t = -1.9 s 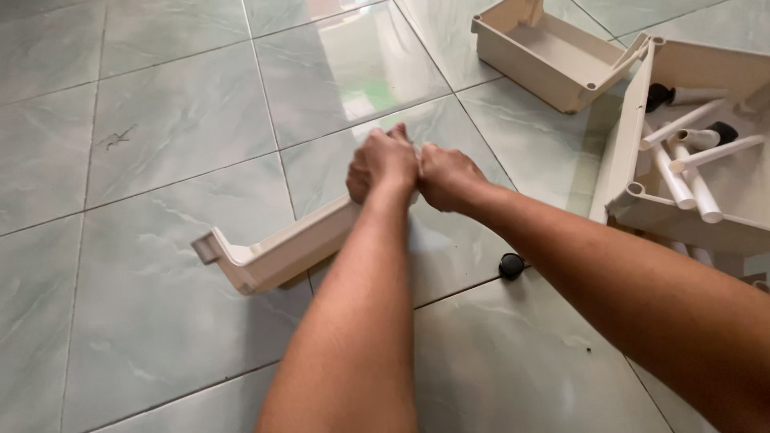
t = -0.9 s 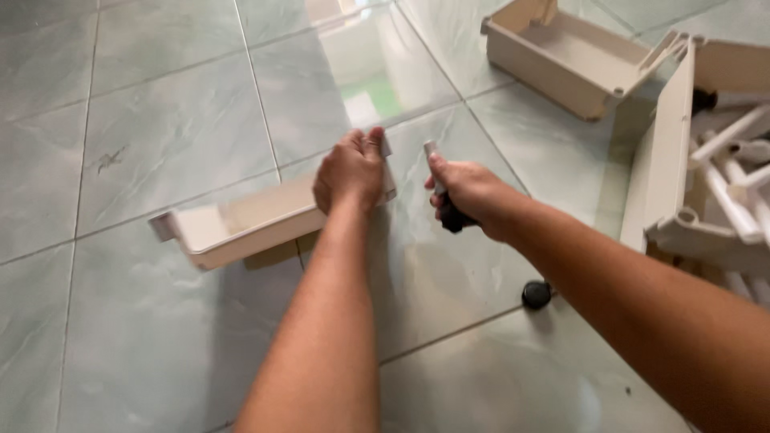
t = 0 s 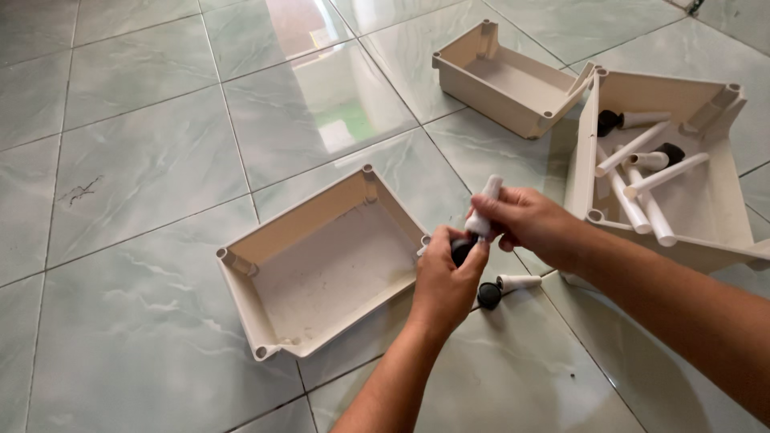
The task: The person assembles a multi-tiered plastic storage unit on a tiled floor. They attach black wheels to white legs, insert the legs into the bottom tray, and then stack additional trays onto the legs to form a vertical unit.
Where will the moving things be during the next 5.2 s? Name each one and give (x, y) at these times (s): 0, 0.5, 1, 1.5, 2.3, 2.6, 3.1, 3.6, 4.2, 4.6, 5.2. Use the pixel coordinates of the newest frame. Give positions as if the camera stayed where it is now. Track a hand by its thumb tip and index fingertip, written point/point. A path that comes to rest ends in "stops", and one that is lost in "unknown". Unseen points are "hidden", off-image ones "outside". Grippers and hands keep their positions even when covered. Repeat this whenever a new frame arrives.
black caster wheel: (462, 251) (464, 229) (454, 213) (476, 224) (492, 214) (486, 208) (498, 215) (495, 232) (489, 232) (491, 248) (485, 255)
short white leg with pin: (485, 204) (491, 188) (487, 177) (497, 171) (434, 197) (426, 213) (443, 219) (445, 232) (458, 247) (455, 267) (461, 260)
left hand: (485, 244)/(470, 246) (487, 222)/(477, 230) (477, 197)/(468, 209) (469, 201)/(483, 223) (445, 199)/(446, 200) (433, 198)/(430, 188) (442, 204)/(443, 210) (430, 204)/(434, 236) (475, 257)/(455, 239) (460, 239)/(469, 281) (458, 265)/(448, 248)
right hand: (478, 198)/(474, 223) (487, 180)/(479, 211) (479, 163)/(481, 198) (493, 160)/(492, 190) (475, 213)/(468, 216) (469, 227)/(468, 208) (479, 233)/(474, 204) (469, 234)/(475, 230) (472, 240)/(480, 247) (479, 252)/(476, 249) (475, 258)/(483, 264)

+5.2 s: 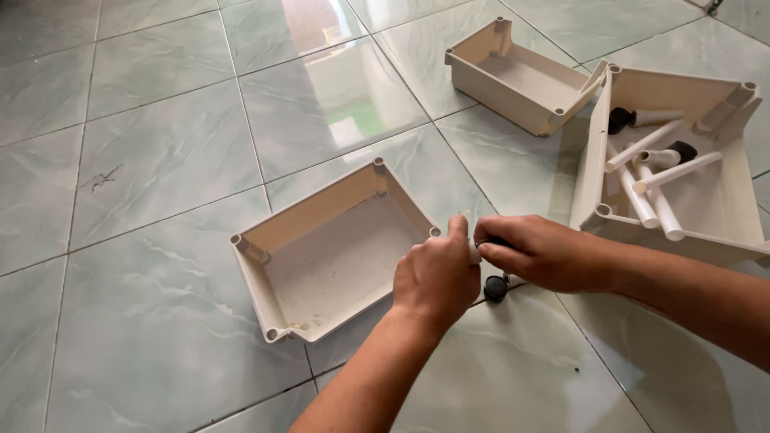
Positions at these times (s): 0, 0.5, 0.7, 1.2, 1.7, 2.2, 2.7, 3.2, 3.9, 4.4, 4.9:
black caster wheel: (493, 244) (507, 276) (505, 286) (505, 241) (508, 254) (527, 253) (525, 287) (535, 308) (542, 311) stops
black caster wheel: (496, 287) (496, 287) (496, 287) (496, 287) (496, 287) (496, 287) (496, 287) (496, 287) (487, 279) (499, 249) (511, 246)
short white leg with pin: (469, 251) (470, 275) (471, 282) (476, 259) (445, 286) (436, 280) (468, 314) (492, 302) (483, 304) stops
short white leg with pin: (516, 279) (516, 279) (516, 279) (516, 279) (516, 279) (516, 279) (516, 279) (516, 279) (504, 264) (477, 210) (479, 246)
left hand: (466, 256)/(457, 239) (478, 284)/(463, 261) (459, 272)/(459, 259) (446, 260)/(455, 252) (461, 279)/(448, 266) (481, 269)/(446, 259) (473, 313)/(450, 305) (481, 323)/(464, 299) (482, 270)/(480, 264) (483, 246)/(483, 230) (492, 262)/(481, 235)
right hand: (483, 248)/(491, 255) (489, 247)/(493, 273) (484, 258)/(488, 279) (495, 259)/(501, 258) (491, 271)/(480, 251) (526, 275)/(498, 249) (514, 298)/(507, 287) (528, 322)/(517, 293) (500, 269)/(486, 256) (488, 243)/(480, 241) (494, 259)/(481, 242)

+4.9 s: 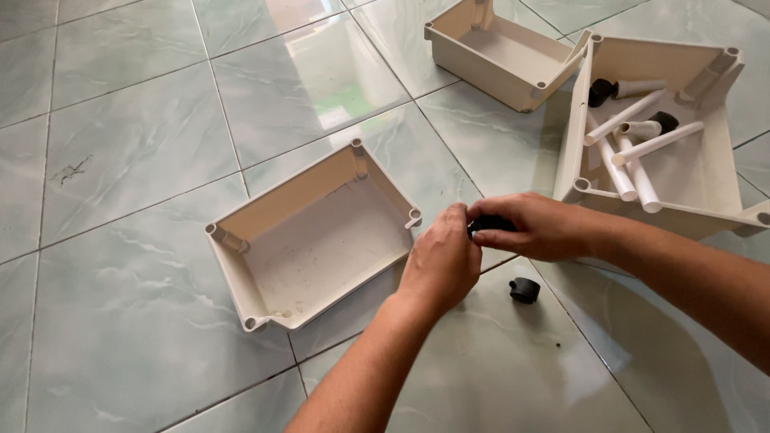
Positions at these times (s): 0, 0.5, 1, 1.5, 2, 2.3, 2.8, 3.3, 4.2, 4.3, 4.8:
black caster wheel: (491, 225) (491, 220) (505, 193) (509, 201) (488, 241) (491, 246) (509, 228) (503, 263) hidden hidden hidden
black caster wheel: (664, 123) (664, 123) (664, 123) (664, 123) (664, 123) (664, 123) (664, 123) (664, 123) (664, 123) (664, 123) (690, 95)
short white leg with pin: (457, 226) (457, 228) (470, 212) (467, 210) (447, 239) (457, 257) (450, 257) (464, 277) hidden hidden hidden
short white leg with pin: (641, 129) (641, 129) (641, 129) (641, 129) (641, 129) (641, 129) (641, 129) (641, 129) (641, 129) (641, 129) (656, 78)
long white tube: (658, 142) (658, 142) (658, 142) (658, 142) (658, 142) (658, 142) (658, 142) (658, 142) (669, 140) (660, 137) (678, 146)
left hand: (475, 241)/(464, 214) (477, 227)/(461, 228) (492, 208)/(482, 212) (493, 215)/(490, 215) (470, 246)/(457, 234) (454, 266)/(450, 254) (471, 264)/(463, 249) (457, 285)/(459, 262) (603, 163)/(607, 147) (616, 149)/(620, 134) (651, 108)/(650, 89)
right hand: (477, 239)/(464, 222) (477, 226)/(471, 219) (494, 197)/(489, 209) (498, 204)/(494, 206) (475, 217)/(482, 256) (488, 263)/(479, 260) (499, 252)/(491, 230) (504, 277)/(490, 245) (708, 126)/(689, 120) (697, 125)/(679, 112) (664, 112)/(663, 100)

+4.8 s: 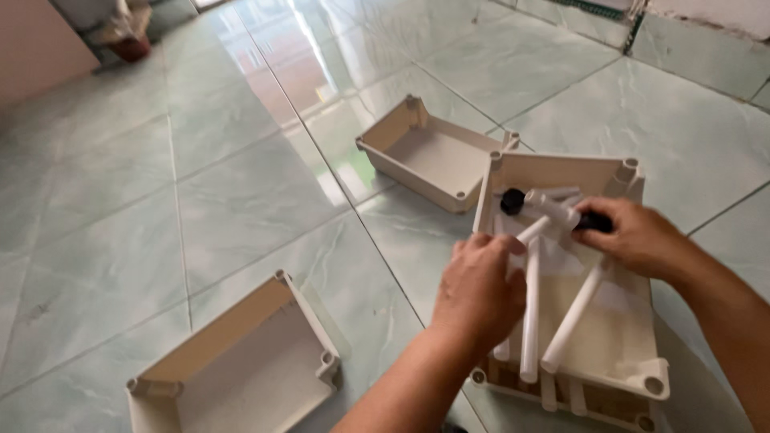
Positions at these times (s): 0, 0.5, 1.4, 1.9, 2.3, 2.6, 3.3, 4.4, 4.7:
black caster wheel: (594, 221) (452, 382) (468, 432) (441, 391) (457, 417) stops
black caster wheel: (513, 201) (513, 201) (513, 201) (513, 201) (513, 201) (513, 201) (524, 221) (398, 316) (408, 348)
short white leg with pin: (552, 208) (407, 380) outside (382, 378) (405, 407) (404, 424) stops
short white leg with pin: (548, 210) (548, 210) (548, 210) (548, 210) (548, 210) (548, 210) (563, 213) (336, 300) (377, 342)
left hand: (518, 273)/(519, 247) (442, 411)/(433, 370) outside (403, 384)/(403, 375) (411, 405)/(408, 381) (425, 317)/(429, 303) (462, 270)/(468, 262) (357, 291)/(268, 227) (389, 374)/(383, 354)
right hand: (573, 239)/(574, 221) (440, 379)/(447, 413) outside (412, 427)/(427, 394) outside/(451, 419) (450, 359)/(459, 341) (547, 224)/(538, 214) (374, 333)/(388, 327) (394, 344)/(402, 356)

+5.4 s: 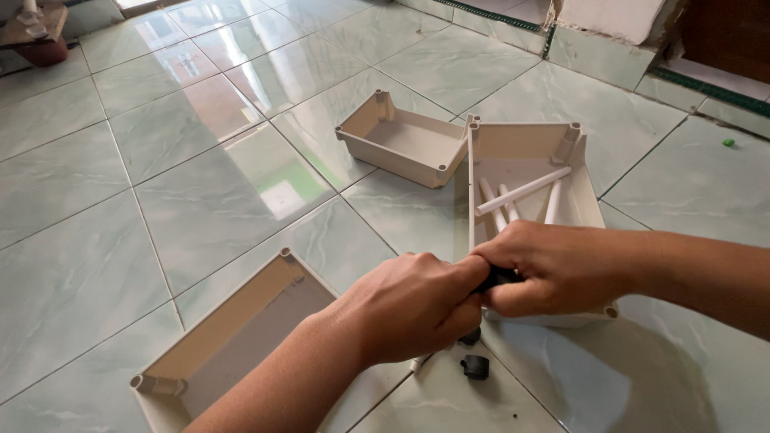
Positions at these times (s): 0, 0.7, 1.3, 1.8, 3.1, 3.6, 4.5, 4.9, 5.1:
beige plastic tray: (247, 343) (247, 343) (247, 343) (247, 343) (247, 343) (247, 343) (267, 371) (244, 234) (274, 260)
black caster wheel: (498, 278) (493, 265) (454, 343) (431, 407) stops
short white leg with pin: (460, 289) (413, 296) (401, 344) (382, 349) (375, 355) (394, 347) (271, 340) stops
left hand: (472, 305)/(466, 296) (440, 298)/(444, 284) (401, 355)/(407, 322) (393, 350)/(399, 327) (393, 346)/(393, 327) (435, 342)/(409, 327) (210, 390)/(165, 387) (188, 337)/(166, 320) (227, 340)/(217, 338)
right hand: (496, 302)/(492, 302) (473, 280)/(468, 278) (460, 360)/(447, 340) (450, 338)/(437, 314) (409, 327)/(424, 345) (436, 324)/(453, 329) (349, 307)/(366, 294) (343, 231)/(352, 230) (374, 218)/(373, 219)

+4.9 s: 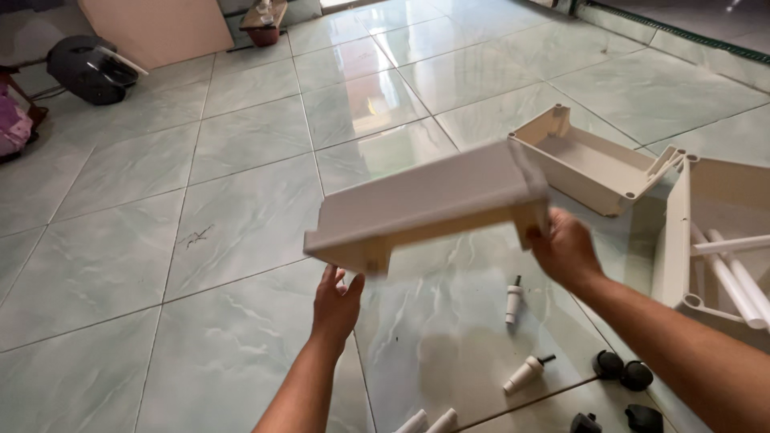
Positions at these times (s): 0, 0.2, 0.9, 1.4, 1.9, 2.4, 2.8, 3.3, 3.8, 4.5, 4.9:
beige plastic tray: (427, 207) (446, 238) (484, 208) (492, 270) (513, 260) (513, 260) (513, 260) (513, 260) (489, 259) (496, 229) (500, 229)
short white leg with pin: (514, 302) (514, 302) (438, 365) hidden hidden hidden hidden hidden (408, 415) hidden hidden
long white tube: (734, 244) (734, 244) (734, 244) (734, 244) (734, 244) outside (725, 189) (620, 261) (515, 279) (533, 247) (533, 248)
left hand: (358, 280)/(341, 260) (380, 295)/(367, 291) (417, 354)/(386, 329) (435, 373)/(435, 366) (553, 322)/(555, 314) (611, 280)/(607, 270) (613, 236)/(631, 253) (512, 275)/(514, 272) (443, 328)/(434, 282) (470, 275)/(491, 300) (480, 276)/(497, 300)
right hand: (523, 230)/(531, 232) (562, 226)/(561, 226) (579, 244)/(582, 254) (572, 284)/(571, 298) (736, 238)/(728, 207) (725, 259)/(709, 248) (672, 246)/(649, 225) (602, 272)/(601, 258) (488, 288)/(491, 290) (524, 260)/(531, 265) (526, 261)/(534, 269)

